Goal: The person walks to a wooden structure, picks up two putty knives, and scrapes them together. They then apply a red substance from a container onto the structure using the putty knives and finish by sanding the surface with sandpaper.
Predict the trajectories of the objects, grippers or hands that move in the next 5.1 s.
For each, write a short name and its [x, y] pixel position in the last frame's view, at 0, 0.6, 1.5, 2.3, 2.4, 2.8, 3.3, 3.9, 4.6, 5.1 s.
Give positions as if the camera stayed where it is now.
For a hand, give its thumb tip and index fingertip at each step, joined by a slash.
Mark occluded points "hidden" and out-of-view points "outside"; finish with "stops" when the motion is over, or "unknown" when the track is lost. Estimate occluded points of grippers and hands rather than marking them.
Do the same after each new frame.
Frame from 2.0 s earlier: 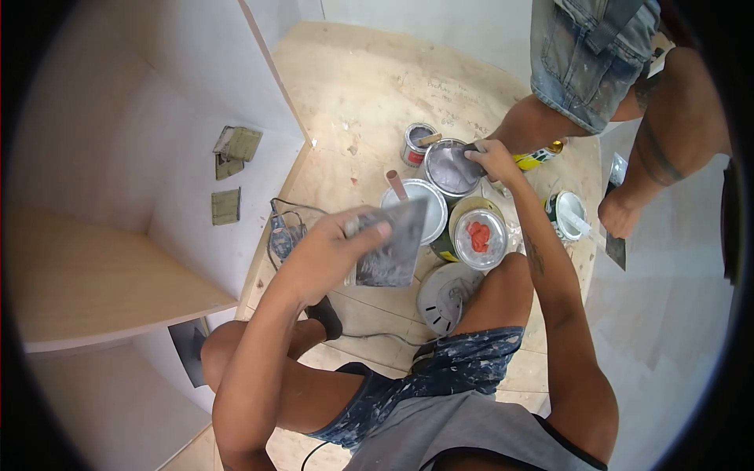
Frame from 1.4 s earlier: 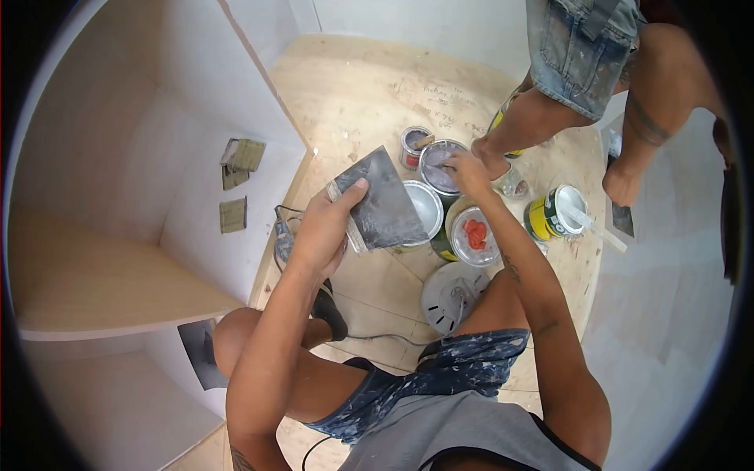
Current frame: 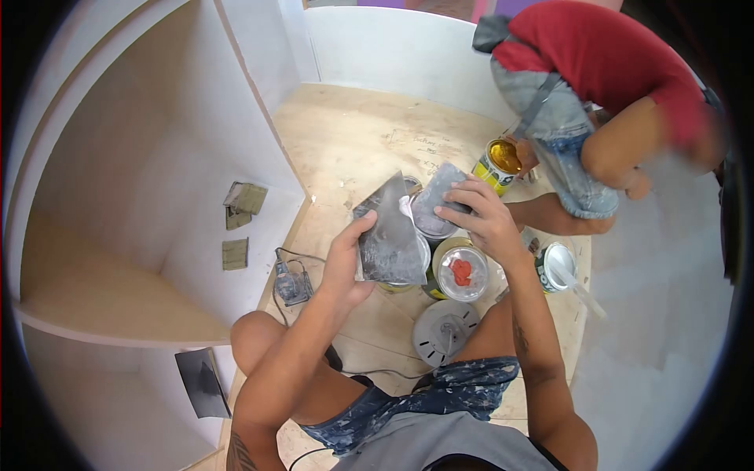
wide metal putty knife with pale grip: [390, 235] [414, 230] [419, 244] [427, 262] [436, 273] [441, 281] [434, 278] [433, 269] [442, 278] [416, 251]
metal putty knife with black grip: [442, 199] [476, 234] [480, 287] [498, 290] [501, 274] [514, 271] [492, 289] [488, 290] [503, 267] [497, 321]
left hand: [372, 209]/[391, 206] [400, 208]/[412, 209] [408, 217]/[417, 217] [421, 237]/[428, 238] [430, 247]/[438, 249] [442, 255]/[450, 256] [430, 253]/[437, 254] [428, 244]/[436, 246] [438, 253]/[447, 255] [404, 226]/[414, 227]
right hand: [462, 218]/[443, 206] [479, 241]/[472, 222] [487, 296]/[481, 286] [500, 295]/[495, 283] [508, 294]/[505, 277] [522, 292]/[512, 279] [491, 305]/[486, 294] [486, 307]/[482, 295] [519, 291]/[503, 279] [504, 301]/[497, 298]

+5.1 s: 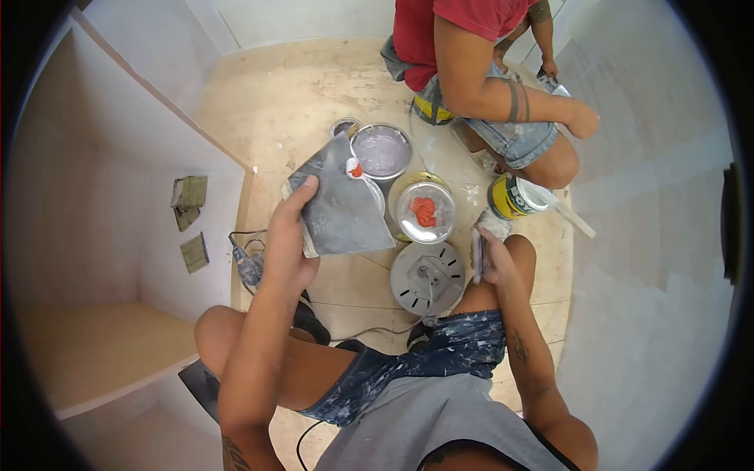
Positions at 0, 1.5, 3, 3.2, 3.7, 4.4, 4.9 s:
wide metal putty knife with pale grip: [341, 201] [287, 190] hidden hidden hidden hidden hidden
metal putty knife with black grip: [477, 254] [416, 176] hidden hidden hidden hidden hidden
round metal can lid with red paste: [425, 212] [381, 148] stops
left hand: [314, 176]/[334, 173] [253, 172]/[270, 160] unknown
right hand: [480, 230]/[472, 228] [411, 152]/[418, 159] unknown

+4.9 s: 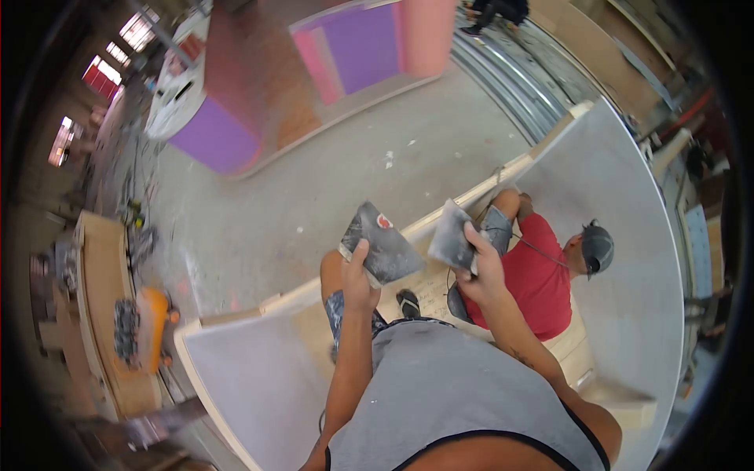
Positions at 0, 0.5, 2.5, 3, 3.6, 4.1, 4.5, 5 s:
wide metal putty knife with pale grip: [379, 245] [427, 150] [514, 37] [562, 33] [588, 47] [605, 49] [609, 47] [622, 60]
metal putty knife with black grip: [455, 238] [487, 135] [527, 41] [561, 42] [593, 47] [614, 47] [612, 46] [625, 60]
left hand: [362, 238]/[368, 223] [428, 132]/[434, 137] [513, 29]/[517, 39] [560, 25]/[560, 31] [590, 44]/[591, 51] [608, 47]/[607, 52] [612, 46]/[612, 52] [625, 58]/[628, 66]
right hand: [470, 220]/[457, 223] [507, 133]/[500, 132] [521, 47]/[528, 35] [567, 43]/[565, 47] [590, 50]/[598, 47] [606, 44]/[610, 41] [608, 44]/[611, 43] [621, 60]/[626, 56]

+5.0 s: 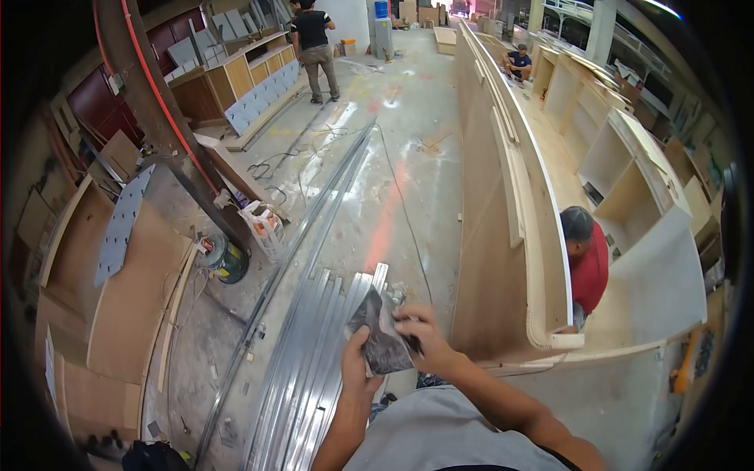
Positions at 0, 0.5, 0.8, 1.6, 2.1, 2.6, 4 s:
wide metal putty knife with pale grip: [378, 333] [358, 158] [391, 132] [329, 72] [300, 62] [258, 71] [160, 104]
metal putty knife with black grip: [402, 326] [399, 162] [406, 108] [343, 60] [308, 52] [259, 62] [162, 101]
left hand: [364, 326]/[375, 312] [345, 159]/[345, 158] [383, 128]/[381, 131] [327, 70]/[329, 73] [297, 60]/[299, 63] [254, 71]/[256, 71] [157, 105]/[158, 106]
right hand: [399, 338]/[388, 327] [406, 151]/[401, 156] [411, 100]/[405, 102] [350, 60]/[342, 61] [313, 51]/[308, 53] [262, 63]/[259, 61] [165, 101]/[161, 101]

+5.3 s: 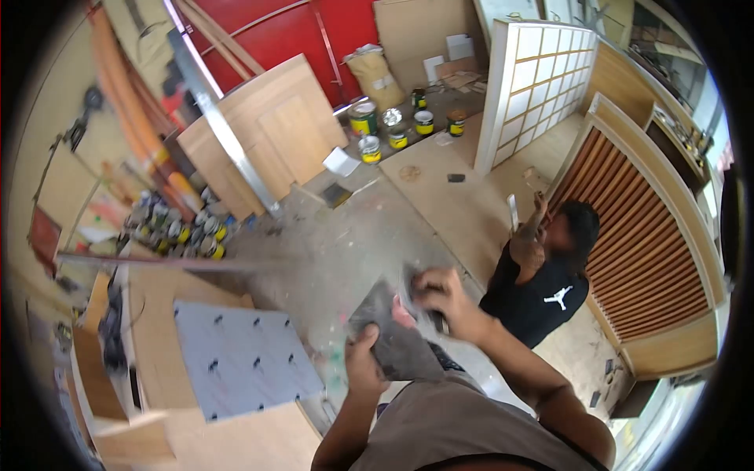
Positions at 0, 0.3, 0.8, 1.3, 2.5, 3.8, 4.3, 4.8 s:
wide metal putty knife with pale grip: [394, 334] [339, 150] [371, 77] [411, 44] [441, 23] [467, 38] [470, 42] [475, 71]
metal putty knife with black grip: [424, 294] [416, 141] [403, 50] [411, 44] [455, 19] [466, 39] [472, 61] [462, 74]
left hand: [367, 329]/[378, 309] [327, 149]/[327, 148] [367, 73]/[373, 74] [409, 42]/[419, 46] [442, 21]/[448, 24] [469, 35]/[474, 41] [473, 39]/[477, 46] [476, 67]/[478, 74]
right hand: [423, 325]/[419, 306] [421, 134]/[417, 136] [403, 49]/[406, 50] [411, 48]/[415, 42] [456, 17]/[458, 20] [470, 40]/[469, 39] [476, 62]/[474, 63] [465, 75]/[464, 76]

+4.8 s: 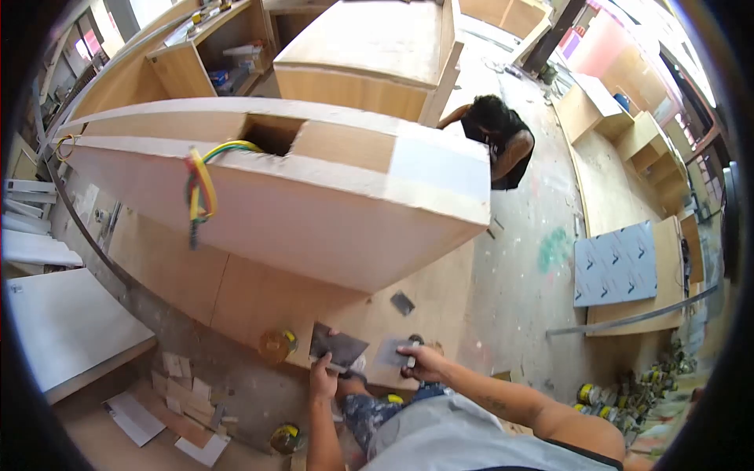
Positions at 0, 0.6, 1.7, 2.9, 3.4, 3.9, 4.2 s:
wide metal putty knife with pale grip: [337, 349] [369, 316] [360, 316] [368, 339] [372, 334] [372, 333] [365, 324]
metal putty knife with black grip: [398, 354] [404, 314] [382, 326] [393, 325] [394, 328] [390, 325] [378, 339]
left hand: [327, 352]/[329, 341] [368, 318]/[365, 307] [351, 315]/[355, 309] [363, 334]/[365, 326] stops
right hand: [400, 346]/[397, 347] [404, 310]/[401, 310] [387, 325]/[385, 321] [394, 335]/[389, 328] [401, 339]/[390, 335] [398, 337]/[387, 332] [386, 348]/[382, 344]

